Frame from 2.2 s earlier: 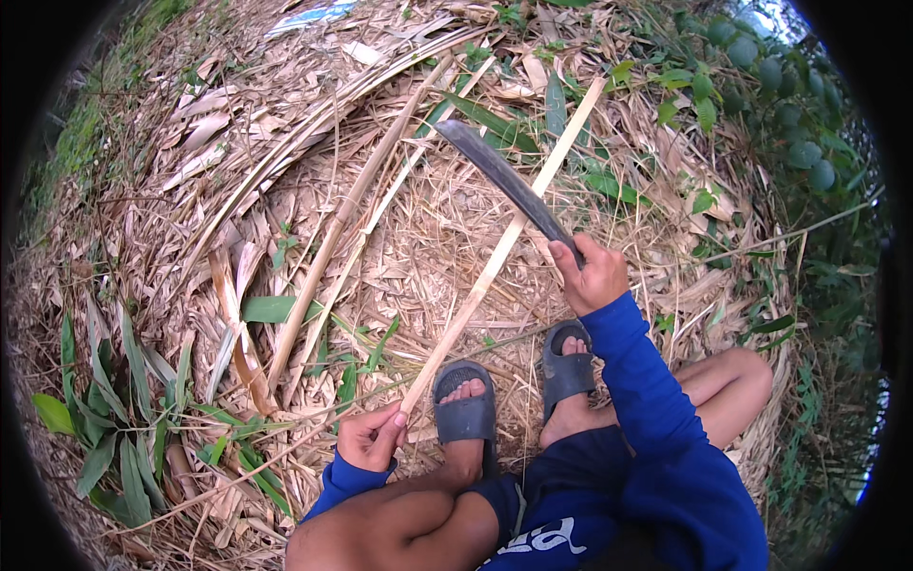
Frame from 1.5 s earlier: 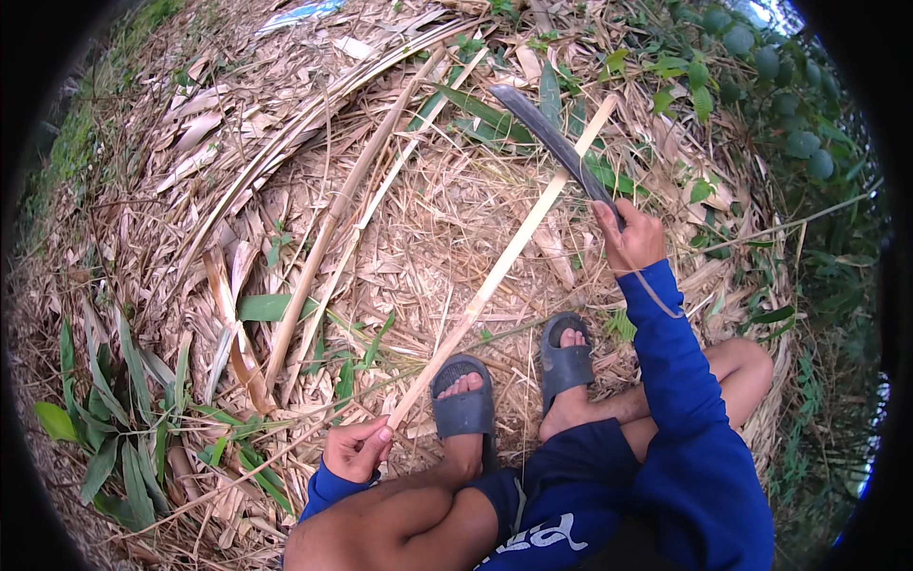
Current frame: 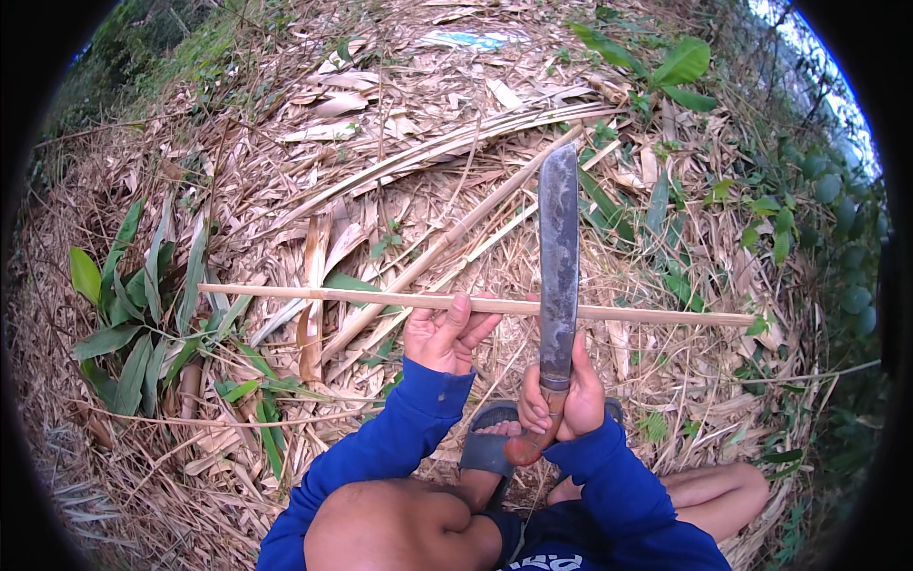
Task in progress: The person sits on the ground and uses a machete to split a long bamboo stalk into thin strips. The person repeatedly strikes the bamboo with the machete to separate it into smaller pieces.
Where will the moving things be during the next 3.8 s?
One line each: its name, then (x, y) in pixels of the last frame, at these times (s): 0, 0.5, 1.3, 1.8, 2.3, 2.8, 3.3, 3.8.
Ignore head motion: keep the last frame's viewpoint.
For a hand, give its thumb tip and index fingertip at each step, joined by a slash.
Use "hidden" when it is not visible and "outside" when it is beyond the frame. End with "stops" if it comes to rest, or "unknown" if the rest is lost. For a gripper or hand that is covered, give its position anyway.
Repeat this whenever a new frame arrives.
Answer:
machete with wooden handle: (558, 303) (632, 304) (537, 339) (583, 287) (512, 376) (572, 320) (507, 375) (603, 291)
flat pale bamboo strip: (475, 304) (579, 319) (598, 285) (570, 301) (585, 287) (594, 309) (601, 290) (588, 318)
left hand: (458, 295)/(462, 290) (473, 359)/(469, 331) (496, 391)/(501, 389) (462, 417)/(465, 422) (475, 403)/(483, 405) (467, 420)/(476, 416) (492, 403)/(499, 402) (463, 428)/(472, 429)
right hand: (591, 331)/(529, 326) (656, 309)/(614, 286) (556, 365)/(586, 367) (602, 320)/(621, 333) (531, 397)/(562, 391) (594, 354)/(617, 365) (523, 398)/(560, 388) (608, 330)/(629, 350)

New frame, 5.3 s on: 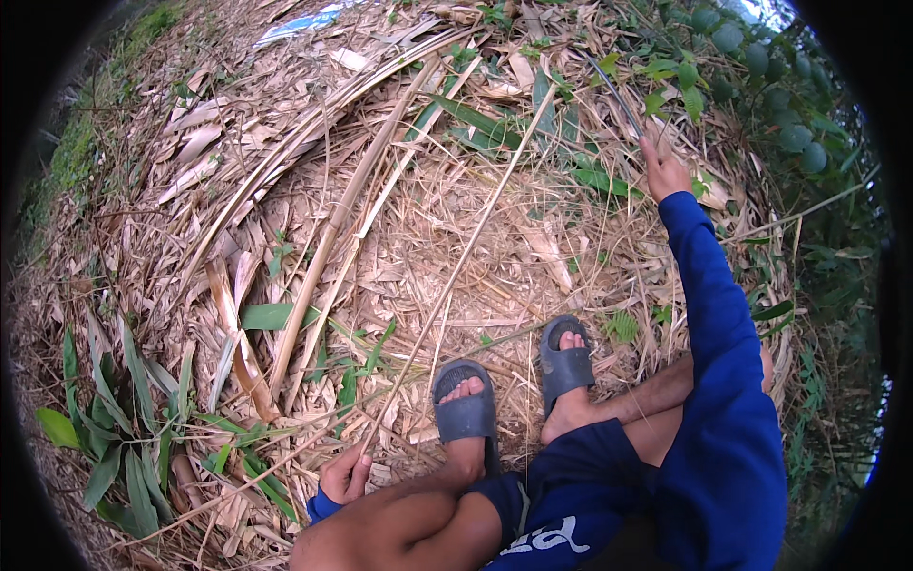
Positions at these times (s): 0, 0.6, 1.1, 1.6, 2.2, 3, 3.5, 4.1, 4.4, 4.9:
machete with wooden handle: (628, 114) (425, 307) (434, 292) (504, 196) (465, 291) (563, 162) (594, 149) (476, 305) (527, 205) (625, 116)
flat pale bamboo strip: (456, 271) (498, 184) (499, 192) (484, 243) (511, 220) (493, 286) (488, 297) (478, 266) (485, 285) (470, 286)
left hand: (366, 453)/(374, 440) (417, 366)/(418, 349) (412, 384)/(422, 368) (395, 415)/(405, 403) (408, 409)/(422, 394) (374, 459)/(384, 443) (362, 470)/(368, 453) (380, 444)/(382, 423) (375, 460)/(374, 439) (349, 471)/(348, 454)
right hand: (641, 146)/(650, 174) (458, 329)/(500, 306) (470, 310)/(515, 287) (536, 234)/(566, 244) (501, 304)/(543, 284) (587, 202)/(614, 208) (611, 180)/(634, 197) (505, 328)/(539, 304) (554, 241)/(583, 245) (633, 144)/(649, 162)

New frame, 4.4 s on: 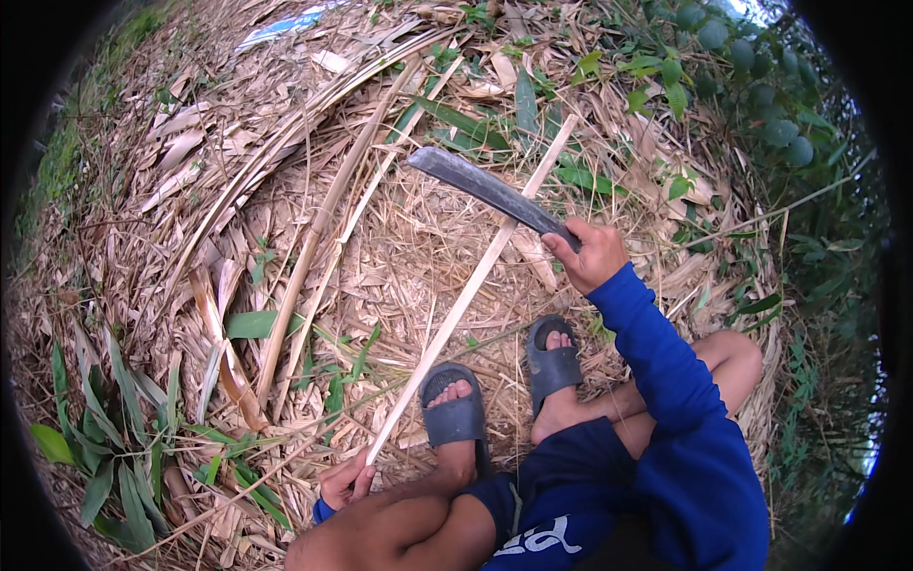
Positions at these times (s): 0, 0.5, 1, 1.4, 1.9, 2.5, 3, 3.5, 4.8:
machete with wooden handle: (514, 204) (611, 112) (418, 304) (400, 335) (466, 214) (513, 180) (409, 345) (411, 324) (601, 129)
flat pale bamboo strip: (472, 285) (458, 287) (413, 203) (460, 182) (471, 205) (486, 237) (493, 187) (482, 184) (459, 285)
left hand: (368, 465)/(366, 444) (342, 477)/(341, 460) (395, 350)/(394, 333) (419, 350)/(425, 343) (412, 386)/(408, 349) (411, 414)/(410, 381) (439, 362)/(443, 346) (427, 376)/(434, 354) (360, 483)/(363, 460)
right hand: (542, 240)/(571, 243) (620, 140)/(636, 158) (452, 323)/(485, 305) (430, 355)/(468, 331) (483, 267)/(521, 269) (515, 230)/(545, 245) (440, 368)/(481, 342) (449, 332)/(495, 313) (606, 168)/(615, 190)

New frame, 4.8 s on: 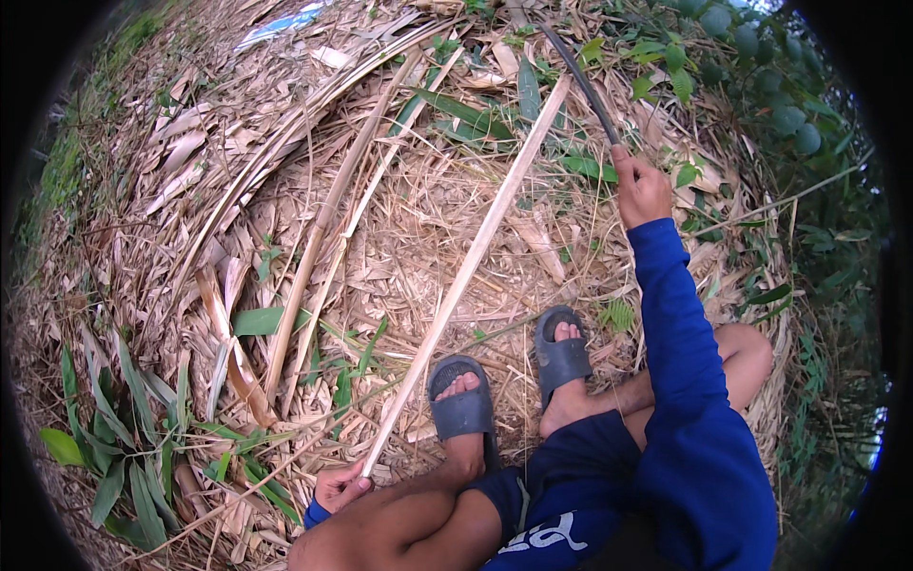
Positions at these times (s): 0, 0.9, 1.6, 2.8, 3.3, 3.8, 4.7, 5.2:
machete with wooden handle: (603, 117) (412, 353) (468, 275) (541, 178) (391, 370) (405, 295) (457, 241) (522, 155)
flat pale bamboo strip: (464, 278) (467, 211) (476, 237) (410, 224) (455, 193) (464, 212) (476, 233) (460, 267)
left hand: (366, 478)/(369, 455) (405, 361)/(424, 389) (406, 411)/(410, 393) (377, 427)/(386, 424) (400, 360)/(412, 331) (400, 377)/(406, 340) (384, 435)/(393, 399) (368, 462)/(380, 433)
right hand: (609, 157)/(619, 180) (435, 372)/(473, 348) (498, 290)/(536, 286) (552, 220)/(553, 256) (426, 385)/(461, 356) (439, 338)/(481, 318) (497, 265)/(534, 260) (544, 197)/(570, 211)

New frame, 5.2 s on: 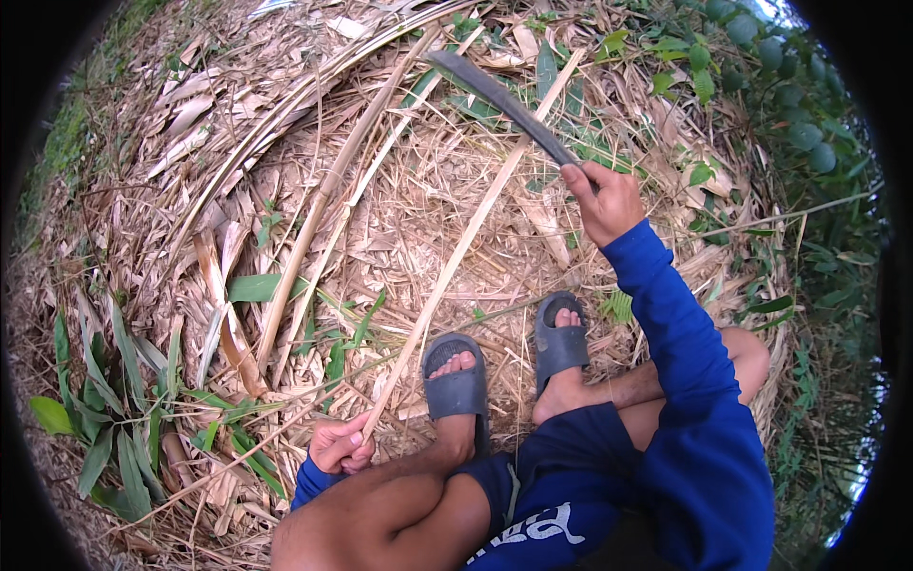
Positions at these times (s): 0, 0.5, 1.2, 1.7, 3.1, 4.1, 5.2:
machete with wooden handle: (539, 134) (449, 311) (439, 302) (474, 211) (433, 305) (499, 213) (528, 195)
flat pale bamboo strip: (465, 243) (478, 222) (490, 203) (519, 209) (486, 194) (523, 205) (529, 231)
left hand: (358, 438)/(372, 409) (366, 426)/(381, 396) (374, 404)/(388, 371) (389, 403)/(406, 367) (395, 371)/(406, 341) (409, 392)/(421, 357) (390, 421)/(404, 389)
right hand: (559, 178)/(583, 195) (486, 335)/(529, 299) (486, 317)/(530, 292) (500, 273)/(545, 259) (471, 328)/(508, 307) (531, 258)/(569, 255) (566, 237)/(597, 245)

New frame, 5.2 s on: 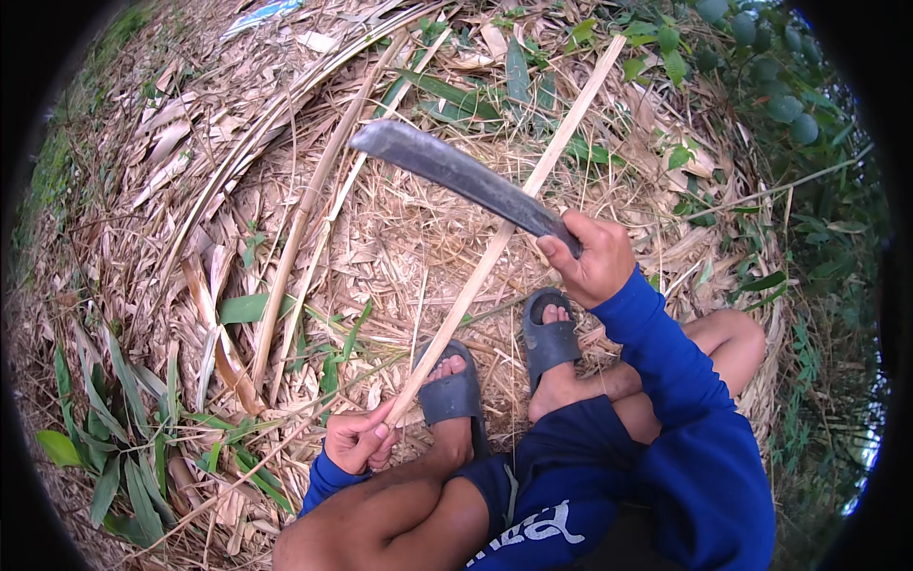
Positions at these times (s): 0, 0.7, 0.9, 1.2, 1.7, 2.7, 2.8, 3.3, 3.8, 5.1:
machete with wooden handle: (499, 196) (593, 105) (557, 130) (644, 91) (589, 231) (407, 309) (386, 344) (371, 315) (407, 278) (503, 178)
flat pale bamboo strip: (505, 231) (480, 254) (490, 257) (451, 239) (398, 222) (417, 207) (414, 203) (451, 199) (475, 209) (490, 238)
left hand: (383, 431)/(394, 398) (352, 452)/(363, 427) (357, 453)/(367, 430) (349, 453)/(356, 428) (334, 396)/(324, 373) (362, 392)/(350, 372) (367, 391)/(355, 372) (391, 385)/(385, 362) (388, 401)/(382, 373) (371, 423)/(366, 403)
right hand: (540, 235)/(574, 239) (600, 154)/(618, 173) (592, 165)/(610, 184) (654, 117)/(651, 155) (592, 240)/(599, 272) (451, 338)/(484, 318) (424, 363)/(458, 335) (406, 340)/(447, 314) (441, 306)/(486, 275) (539, 212)/(568, 215)

